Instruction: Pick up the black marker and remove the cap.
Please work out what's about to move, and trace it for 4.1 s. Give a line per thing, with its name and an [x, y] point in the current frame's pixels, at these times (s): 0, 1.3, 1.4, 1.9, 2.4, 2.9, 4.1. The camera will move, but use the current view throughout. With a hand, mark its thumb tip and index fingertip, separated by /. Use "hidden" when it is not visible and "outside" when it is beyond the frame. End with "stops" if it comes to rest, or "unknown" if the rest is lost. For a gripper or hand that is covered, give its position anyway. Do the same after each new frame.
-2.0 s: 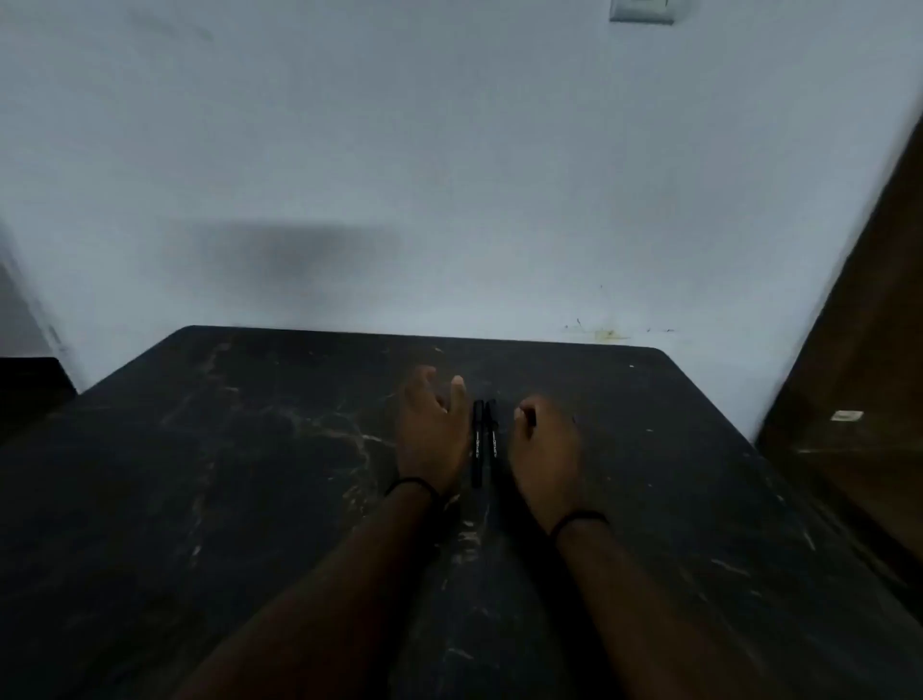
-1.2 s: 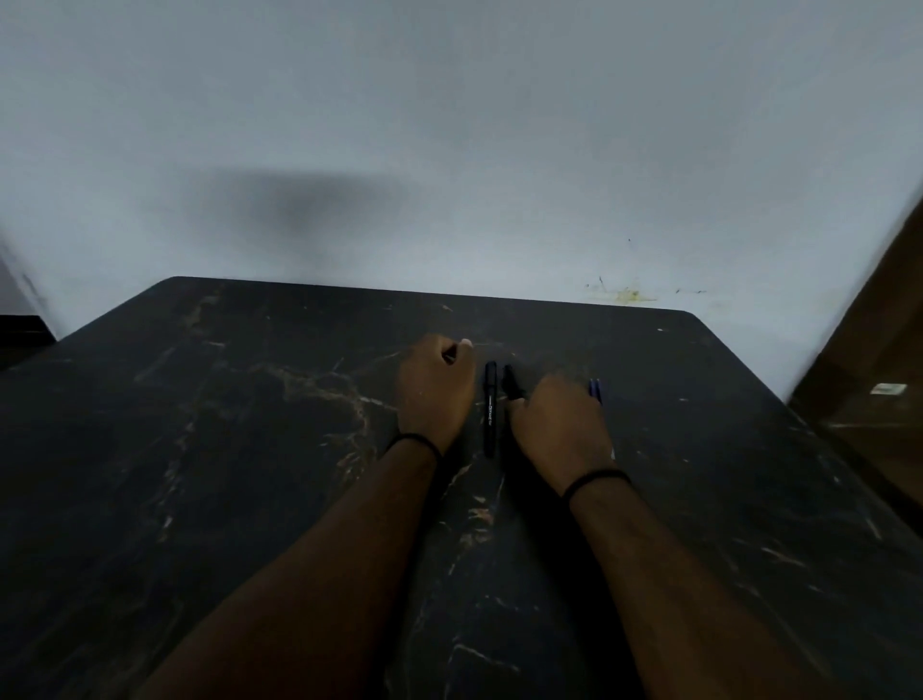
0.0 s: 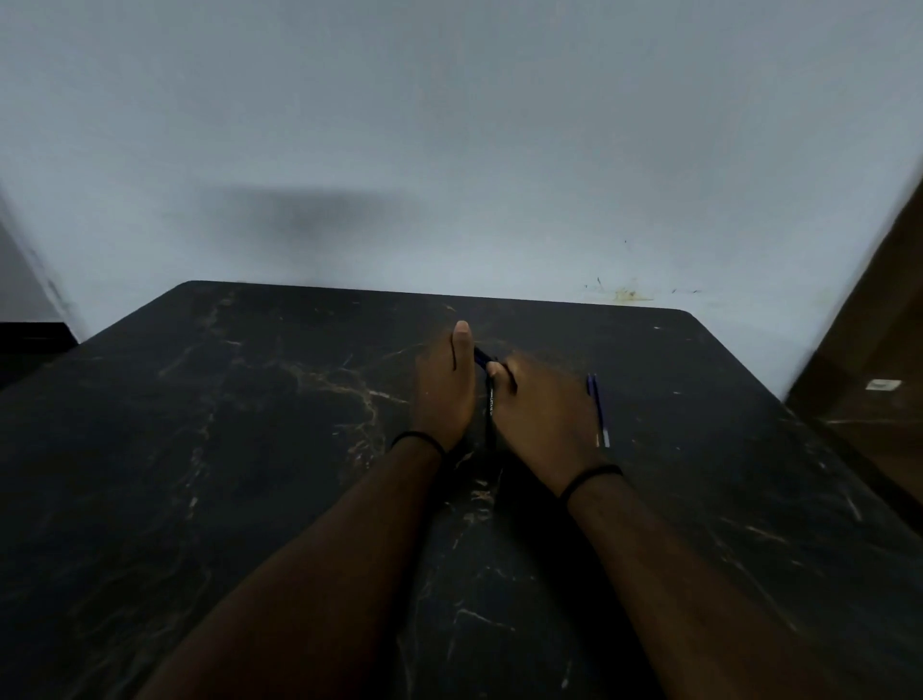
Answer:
black pen grip section with blue tip: hidden [493, 336] [484, 342] [477, 345] stops
left hand: [454, 323]/[471, 362] [478, 331]/[500, 334] [482, 340]/[505, 337] [479, 340]/[493, 351] stops
right hand: [495, 359]/[510, 394] [514, 353]/[494, 385] [502, 359]/[480, 388] [488, 368]/[483, 398] [491, 377]/[499, 369] [489, 375]/[499, 371] [509, 361]/[502, 392]

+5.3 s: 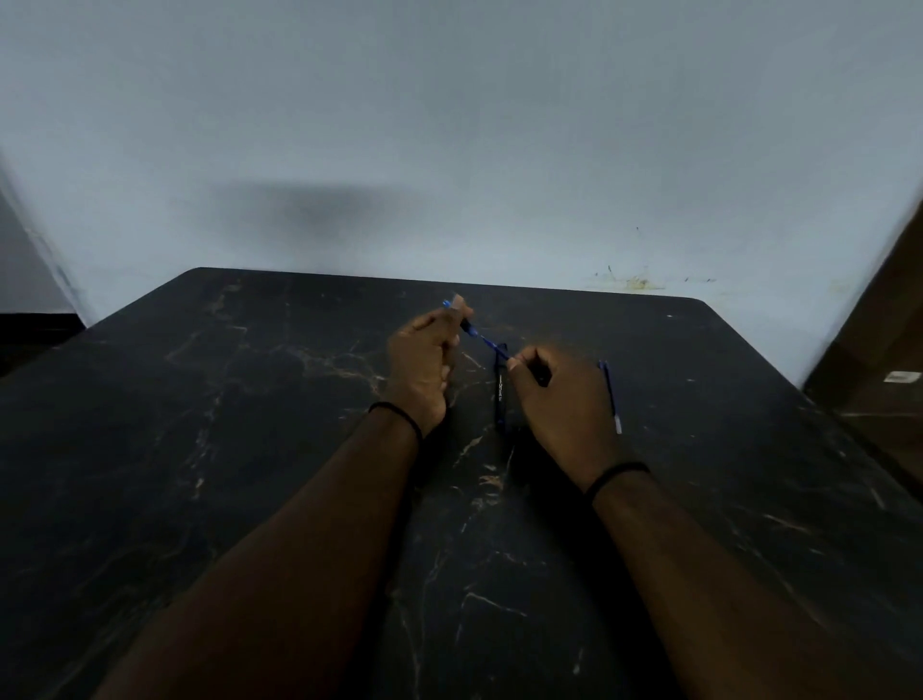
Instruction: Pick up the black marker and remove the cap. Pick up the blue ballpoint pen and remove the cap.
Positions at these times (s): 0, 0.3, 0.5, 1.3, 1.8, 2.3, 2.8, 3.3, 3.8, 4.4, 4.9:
black pen barrel: [537, 371] [547, 364] [548, 366] [545, 358] [517, 339] stops
blue pen refill: [498, 349] [519, 345] [521, 347] [574, 307] [631, 288] [627, 364] [618, 348] [624, 337] [651, 343] [623, 369] [624, 369]
blue pen refill: [611, 397] [611, 397] [611, 397] [611, 397] [611, 397] [611, 397] [611, 397] [611, 397] [611, 397] [611, 397] [605, 376]
left hand: [456, 304]/[469, 318] [442, 315]/[433, 362] [459, 347]/[435, 363] [551, 377]/[545, 365] [527, 340]/[513, 349] [527, 338]/[513, 347] [525, 340]/[513, 350] [524, 339]/[511, 355] stops
right hand: [517, 358]/[517, 377] [528, 349]/[530, 369] [527, 348]/[528, 361] [568, 309]/[570, 314] [628, 293]/[629, 297] [631, 371]/[628, 396] [622, 347]/[623, 357] [624, 335]/[621, 335] [638, 348]/[636, 363] [624, 379]/[623, 397] [608, 382]/[614, 401]

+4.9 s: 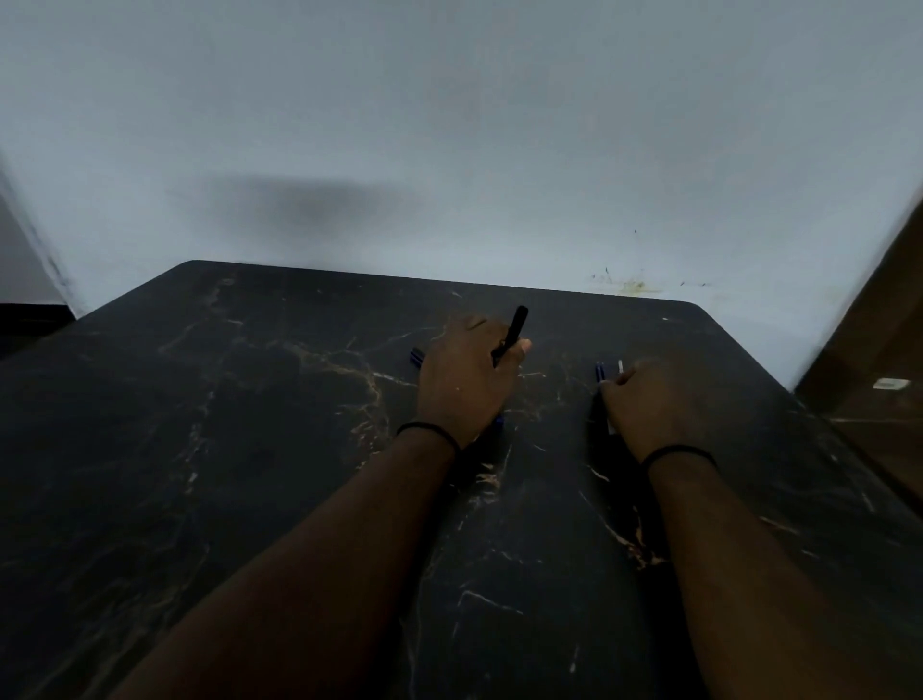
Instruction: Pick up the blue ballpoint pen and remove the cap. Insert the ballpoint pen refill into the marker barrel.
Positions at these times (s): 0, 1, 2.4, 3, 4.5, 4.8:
black pen barrel: [511, 336] [510, 335] [509, 337] [510, 335] [442, 296] [411, 295]
blue pen refill: [622, 371] hidden [608, 393] [615, 402] stops
blue pen refill: [604, 377] [675, 354] [623, 375] [635, 361] [432, 258] [398, 260]
left hand: [521, 337]/[506, 356] [520, 336]/[506, 359] [519, 338]/[504, 361] [520, 338]/[499, 364] [454, 296]/[454, 314] [424, 291]/[422, 311]
right hand: [605, 383]/[611, 402] [664, 378]/[692, 364] [608, 378]/[614, 395] [617, 353]/[620, 370] [549, 323]/[538, 340] [505, 371]/[501, 373]

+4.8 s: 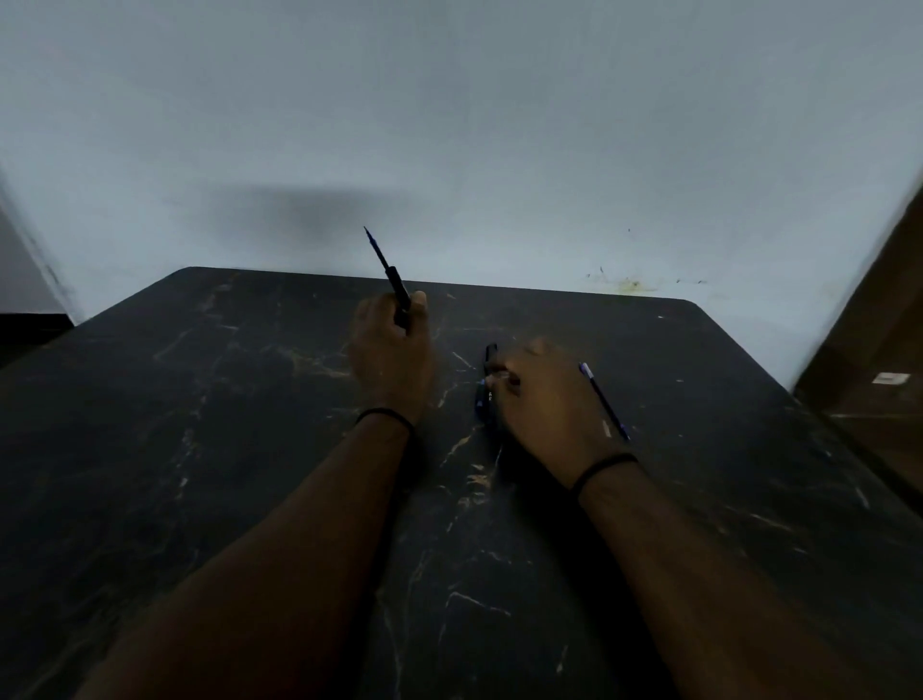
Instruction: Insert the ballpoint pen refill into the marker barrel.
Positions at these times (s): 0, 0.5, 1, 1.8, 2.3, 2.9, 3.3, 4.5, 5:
black pen barrel: [401, 297] [420, 302] [422, 303] [462, 316] [466, 321] [470, 321] [473, 322] [485, 326] [497, 336]
black pen grip section with blue tip: [482, 403] [476, 388] [470, 374] [554, 304] [559, 311] [578, 307] [567, 310] [546, 320] [545, 335]
blue pen refill: [385, 263] [410, 266] [415, 267] [498, 312] [503, 319] [509, 315] [510, 318] [517, 322] hidden
left hand: [414, 293]/[413, 313] [432, 301]/[428, 317] [434, 304]/[431, 322] [460, 322]/[454, 315] [462, 334]/[458, 326] [462, 326]/[456, 317] [464, 326]/[461, 317] [474, 331]/[470, 325] [492, 331]/[489, 335]
right hand: [496, 371]/[492, 374] [464, 387]/[482, 377] [457, 386]/[458, 361] [560, 304]/[553, 292] [558, 308]/[560, 301] [581, 302]/[587, 290] [568, 305]/[572, 296] [548, 312]/[552, 306] [553, 312]/[558, 348]

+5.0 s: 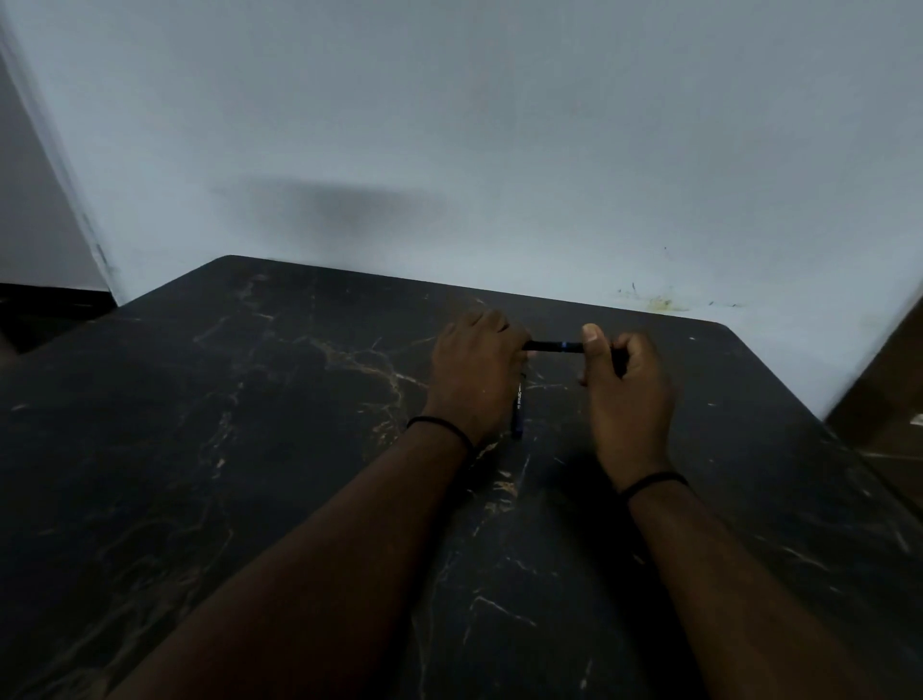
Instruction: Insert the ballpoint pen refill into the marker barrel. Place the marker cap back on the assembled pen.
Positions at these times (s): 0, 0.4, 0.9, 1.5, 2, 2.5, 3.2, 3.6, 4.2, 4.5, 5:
black pen barrel: [531, 345] [533, 346] [539, 348] [542, 351] [533, 321] [542, 360] [542, 371] stops
black pen grip section with blue tip: [581, 348] [586, 333] [594, 322] [596, 331] [533, 262] [475, 319] [484, 327] stops
left hand: [527, 340]/[523, 344] [532, 345]/[524, 350] [542, 346]/[535, 346] [548, 350]/[541, 355] [527, 323]/[549, 323] [469, 305]/[487, 322] [479, 312]/[501, 332] [483, 311]/[504, 331] [482, 314]/[503, 333] [483, 314]/[505, 333] [492, 313]/[512, 336]
right hand: [593, 326]/[593, 363] [586, 322]/[587, 335] [580, 321]/[595, 309] [577, 320]/[592, 329] [533, 355]/[534, 339] [532, 358]/[533, 350] [548, 351]/[542, 389] [543, 352]/[542, 386] [530, 369]/[535, 386] [517, 370]/[529, 384] [533, 364]/[530, 392]

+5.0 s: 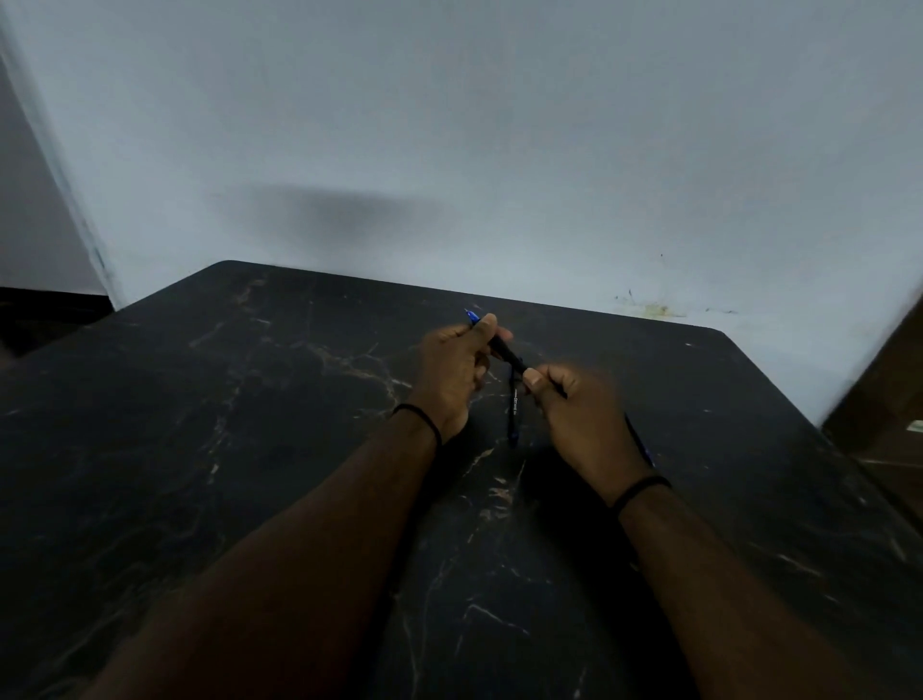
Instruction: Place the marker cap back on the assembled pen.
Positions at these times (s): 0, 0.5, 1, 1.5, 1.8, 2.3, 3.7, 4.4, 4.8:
black pen barrel: [538, 378] [550, 367] [566, 371] [558, 376] [553, 378] [548, 376] [517, 378] [537, 383] [522, 394]
dark pen cap: hidden hidden hidden [455, 357] [432, 322] [445, 328] [527, 342] [537, 357] [521, 373]
black pen grip section with blue tip: [485, 331] [499, 329] [512, 343] [503, 353] [496, 357] [488, 354] hidden hidden hidden
black capped pen: [513, 406] [513, 406] [513, 406] [513, 406] [513, 406] [513, 406] hidden [475, 365] [469, 360]
left hand: [489, 319]/[508, 342] [481, 300]/[503, 335] [453, 348]/[424, 361] [445, 361]/[437, 362] [429, 330]/[420, 308] [443, 331]/[436, 320] [506, 327]/[527, 345] [473, 354]/[466, 369] [470, 349]/[465, 366]
right hand: [529, 370]/[526, 398] [534, 361]/[528, 367] [557, 363]/[551, 355] [549, 371]/[540, 361] [543, 372]/[534, 362] [538, 371]/[529, 358] [508, 378]/[516, 406] [534, 383]/[545, 407] [525, 375]/[539, 399]

